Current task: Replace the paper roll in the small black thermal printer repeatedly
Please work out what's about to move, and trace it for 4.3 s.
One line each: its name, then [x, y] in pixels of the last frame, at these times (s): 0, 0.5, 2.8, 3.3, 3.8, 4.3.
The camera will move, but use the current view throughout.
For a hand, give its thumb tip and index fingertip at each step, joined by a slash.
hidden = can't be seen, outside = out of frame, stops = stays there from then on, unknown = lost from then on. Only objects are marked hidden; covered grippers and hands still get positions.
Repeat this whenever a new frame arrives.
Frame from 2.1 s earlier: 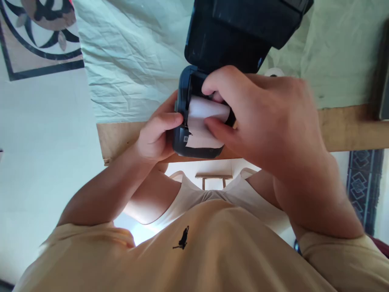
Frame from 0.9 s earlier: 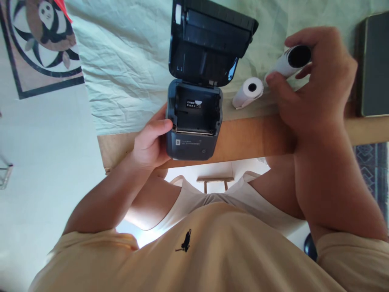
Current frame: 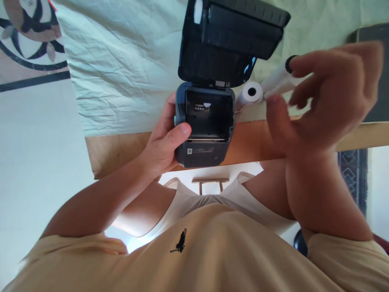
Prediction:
small black thermal printer: [205, 120] [203, 121] [209, 126] [211, 127] [209, 129] [207, 126]
thick paper roll with narrow core: [248, 96] [244, 104] [211, 130] hidden hidden hidden
left hand: [182, 114]/[189, 94] [187, 118]/[189, 94] [207, 152]/[192, 82] [205, 155]/[193, 88] [184, 121]/[204, 108] unknown
right hand: [266, 104]/[278, 69] [238, 114]/[232, 87] [248, 129]/[257, 95] [227, 129]/[222, 97] [215, 150]/[213, 97] [215, 146]/[212, 94]

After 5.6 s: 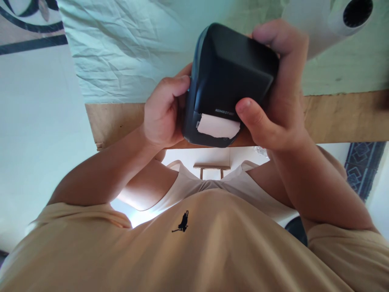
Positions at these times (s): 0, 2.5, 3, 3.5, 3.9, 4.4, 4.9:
thin paper roll with wide black core: [339, 26] [339, 26] [339, 26] [339, 26] [339, 26] [314, 53] [295, 60]
thick paper roll with narrow core: hidden [238, 87] [333, 38] outside outside stops
left hand: [192, 71]/[213, 57] [219, 70]/[221, 72] [210, 62]/[224, 64] [208, 64]/[217, 60] [211, 66]/[228, 59] [200, 79]/[228, 65] [195, 86]/[225, 66]
right hand: [239, 112]/[243, 37] [232, 103]/[229, 98] unknown

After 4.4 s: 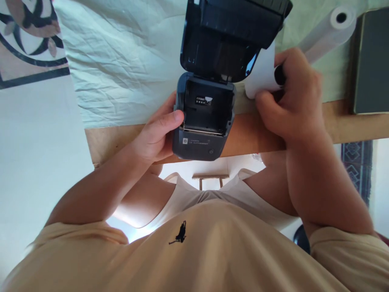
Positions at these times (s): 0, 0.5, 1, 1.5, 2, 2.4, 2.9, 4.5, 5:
thin paper roll with wide black core: [269, 80] [254, 88] [268, 82] [253, 86] [216, 103] [210, 95] [203, 102] [204, 116] [207, 121]
left hand: [179, 108]/[202, 94] [177, 113]/[200, 95] [179, 103]/[200, 98] [177, 103]/[197, 98] [188, 116]/[192, 89] [193, 123]/[196, 93] [187, 118]/[196, 95] [193, 142]/[193, 85] [198, 145]/[194, 84]
right hand: [257, 95]/[257, 78] [247, 102]/[243, 82] [248, 96]/[252, 71] [246, 100]/[242, 68] [213, 116]/[208, 88] [211, 105]/[205, 104] [212, 105]/[207, 102] [204, 146]/[204, 101] unknown

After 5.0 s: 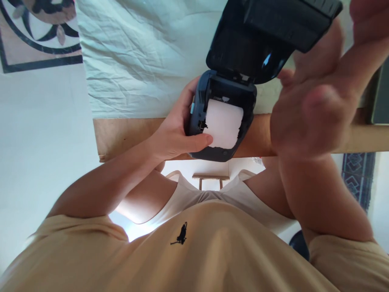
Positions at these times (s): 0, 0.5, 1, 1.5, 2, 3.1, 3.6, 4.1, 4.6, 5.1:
thin paper roll with wide black core: [224, 118] hidden hidden hidden hidden hidden hidden [223, 103] [221, 106] [224, 111]
left hand: [214, 143]/[214, 80] [209, 138]/[214, 93] [212, 122]/[212, 104] [176, 79]/[215, 95] [194, 88]/[209, 98] [188, 79]/[216, 91] [183, 70]/[212, 92] [199, 80]/[213, 98] [185, 78]/[217, 98] [202, 82]/[212, 96]

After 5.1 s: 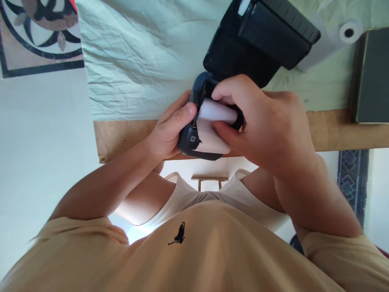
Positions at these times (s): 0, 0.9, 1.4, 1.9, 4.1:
thin paper roll with wide black core: [218, 112] [295, 88] [285, 86] [272, 84] [272, 84]
left hand: [197, 86]/[207, 98] [197, 92]/[210, 102] [196, 92]/[210, 100] [185, 101]/[213, 95] [198, 99]/[206, 99]
right hand: [219, 125]/[215, 104] [261, 92]/[279, 91] unknown

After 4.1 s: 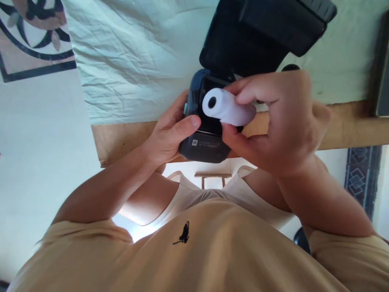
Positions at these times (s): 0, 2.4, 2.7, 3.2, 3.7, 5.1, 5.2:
left hand: [196, 100]/[206, 97] [207, 140]/[203, 75] [205, 154]/[203, 76] [204, 146]/[203, 81] [197, 129]/[208, 93] [212, 92]/[215, 62] [214, 91]/[215, 61]

